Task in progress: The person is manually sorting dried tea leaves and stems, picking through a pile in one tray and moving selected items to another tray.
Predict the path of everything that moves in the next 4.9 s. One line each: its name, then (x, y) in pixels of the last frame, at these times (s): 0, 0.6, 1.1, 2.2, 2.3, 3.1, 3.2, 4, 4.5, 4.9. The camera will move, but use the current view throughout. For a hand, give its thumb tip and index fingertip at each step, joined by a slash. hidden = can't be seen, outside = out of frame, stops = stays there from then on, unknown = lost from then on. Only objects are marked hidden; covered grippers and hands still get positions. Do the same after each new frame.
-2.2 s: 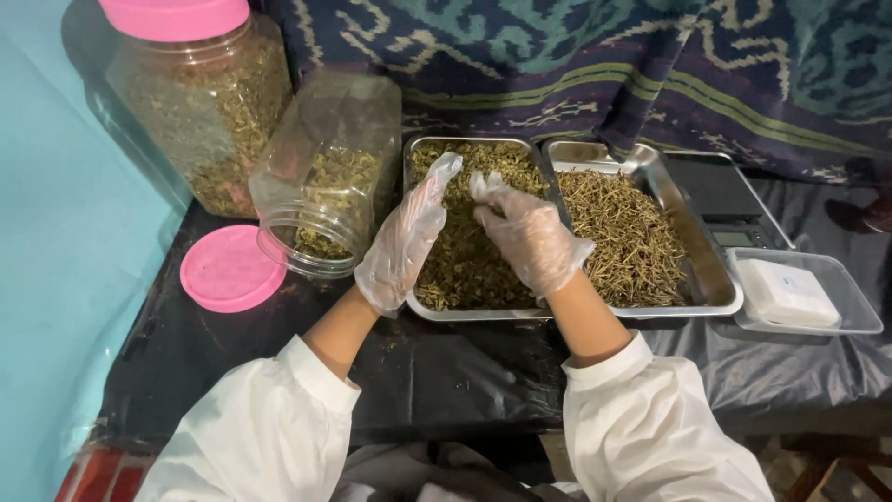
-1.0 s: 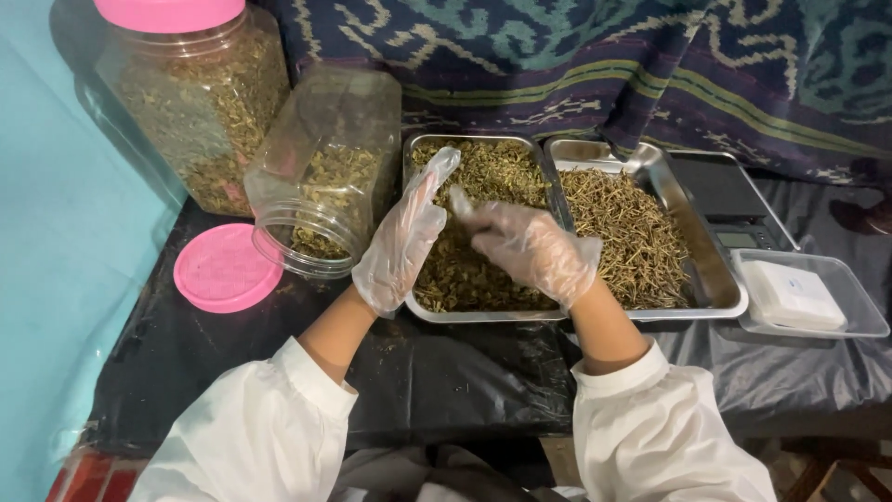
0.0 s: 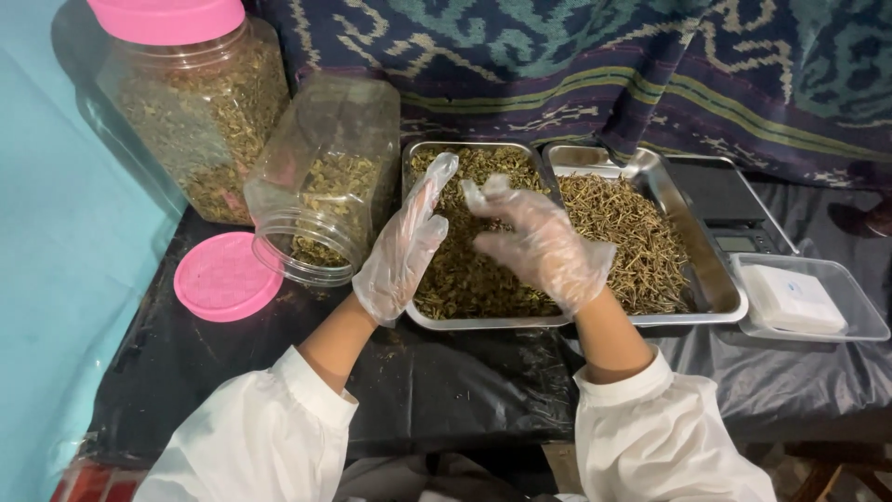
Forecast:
pile of dried green tea leaves: (468, 240) (465, 242) (475, 239) (474, 240) (476, 238) (483, 221) (483, 222) (479, 226) (475, 221) (486, 220)
right hand: (472, 227)/(475, 198) (469, 275)/(464, 223) (487, 252)/(493, 205) (496, 217)/(494, 204) (508, 212)/(503, 210) (516, 237)/(501, 211) (519, 238)/(503, 217) (506, 239)/(493, 198) (504, 261)/(503, 258) (517, 250)/(517, 252)

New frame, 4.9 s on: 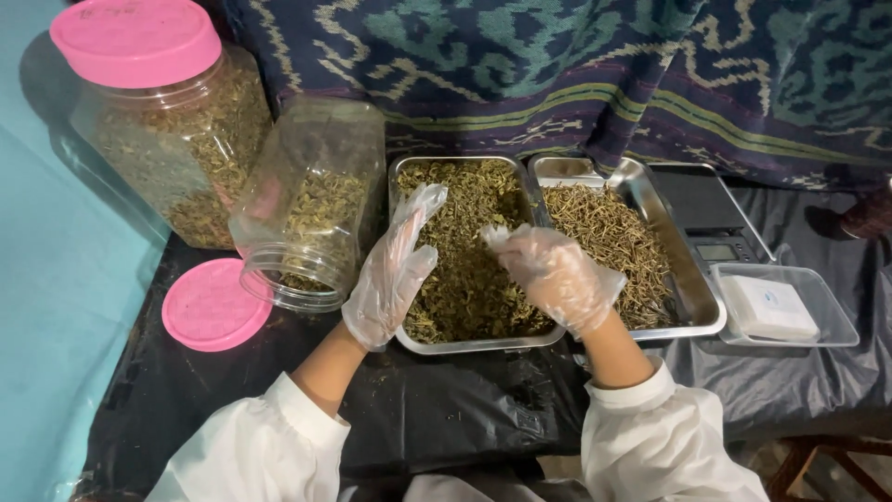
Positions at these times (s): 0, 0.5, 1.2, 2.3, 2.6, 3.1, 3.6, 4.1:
right hand: (504, 266)/(504, 267) (535, 261)/(532, 256) (574, 253)/(569, 241) (491, 237)/(491, 199) (470, 244)/(457, 223) (468, 281)/(481, 263) (504, 242)/(491, 233) (561, 238)/(549, 230)

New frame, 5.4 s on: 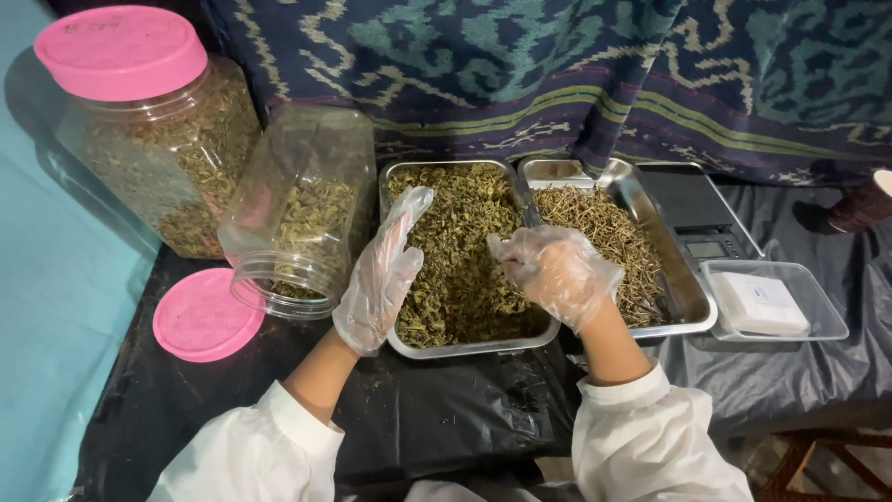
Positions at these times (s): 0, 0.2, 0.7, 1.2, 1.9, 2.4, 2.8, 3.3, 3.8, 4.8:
left hand: (444, 246)/(424, 193) (441, 247)/(422, 195) (435, 250)/(423, 192) (433, 250)/(421, 194) (430, 254)/(419, 194) (437, 255)/(421, 195) (432, 248)/(416, 191) stops
right hand: (526, 277)/(525, 273) (522, 276)/(521, 271) (519, 266)/(517, 257) (534, 252)/(530, 239) (496, 256)/(491, 238) (489, 255)/(483, 232) (436, 314)/(424, 234) (502, 247)/(494, 229) (491, 242)/(475, 236) (500, 255)/(490, 260)

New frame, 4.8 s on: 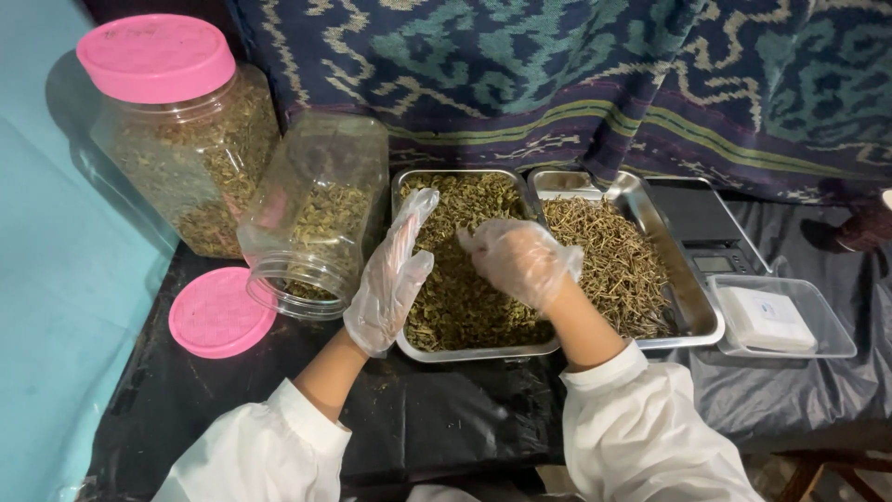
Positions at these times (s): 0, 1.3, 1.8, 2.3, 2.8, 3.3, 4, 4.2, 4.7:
right hand: (511, 261)/(500, 266) (571, 262)/(567, 266) (513, 252)/(519, 232) (471, 255)/(467, 253) (479, 244)/(474, 239) (471, 251)/(471, 253) (491, 238)/(476, 222) (486, 245)/(475, 212) (486, 236)/(484, 220)

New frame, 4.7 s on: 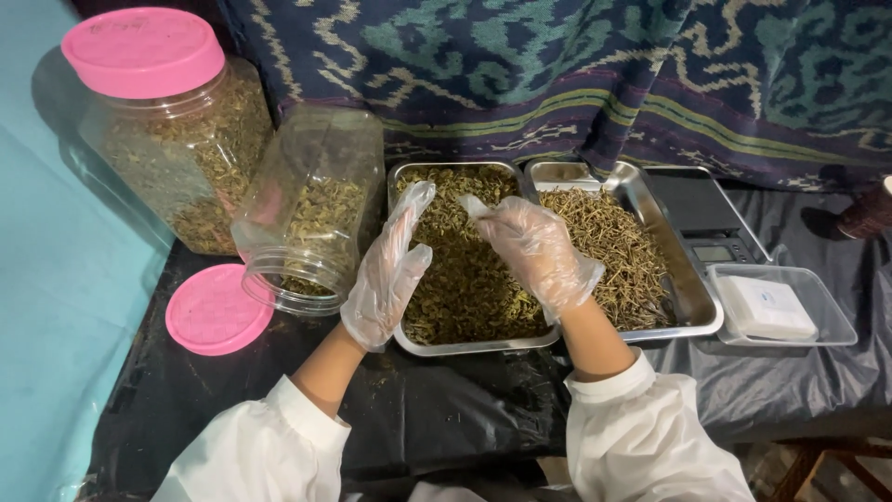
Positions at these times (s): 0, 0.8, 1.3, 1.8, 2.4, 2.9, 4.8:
right hand: (482, 231)/(479, 214) (500, 234)/(492, 208) (446, 225)/(444, 171) (450, 241)/(450, 220) (453, 261)/(452, 222) (462, 207)/(464, 179) (480, 228)/(479, 170)

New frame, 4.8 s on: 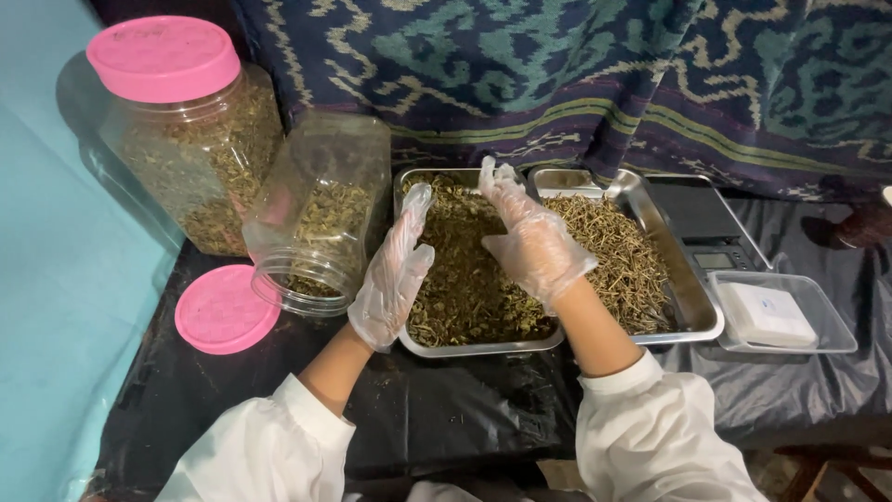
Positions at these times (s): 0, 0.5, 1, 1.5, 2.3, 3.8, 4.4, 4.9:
right hand: (485, 230)/(485, 173) (475, 273)/(460, 262) (491, 265)/(481, 264) (491, 295)/(480, 301) (591, 217)/(587, 202) (484, 297)/(474, 300) (512, 262)/(504, 258) (510, 267)/(503, 243)

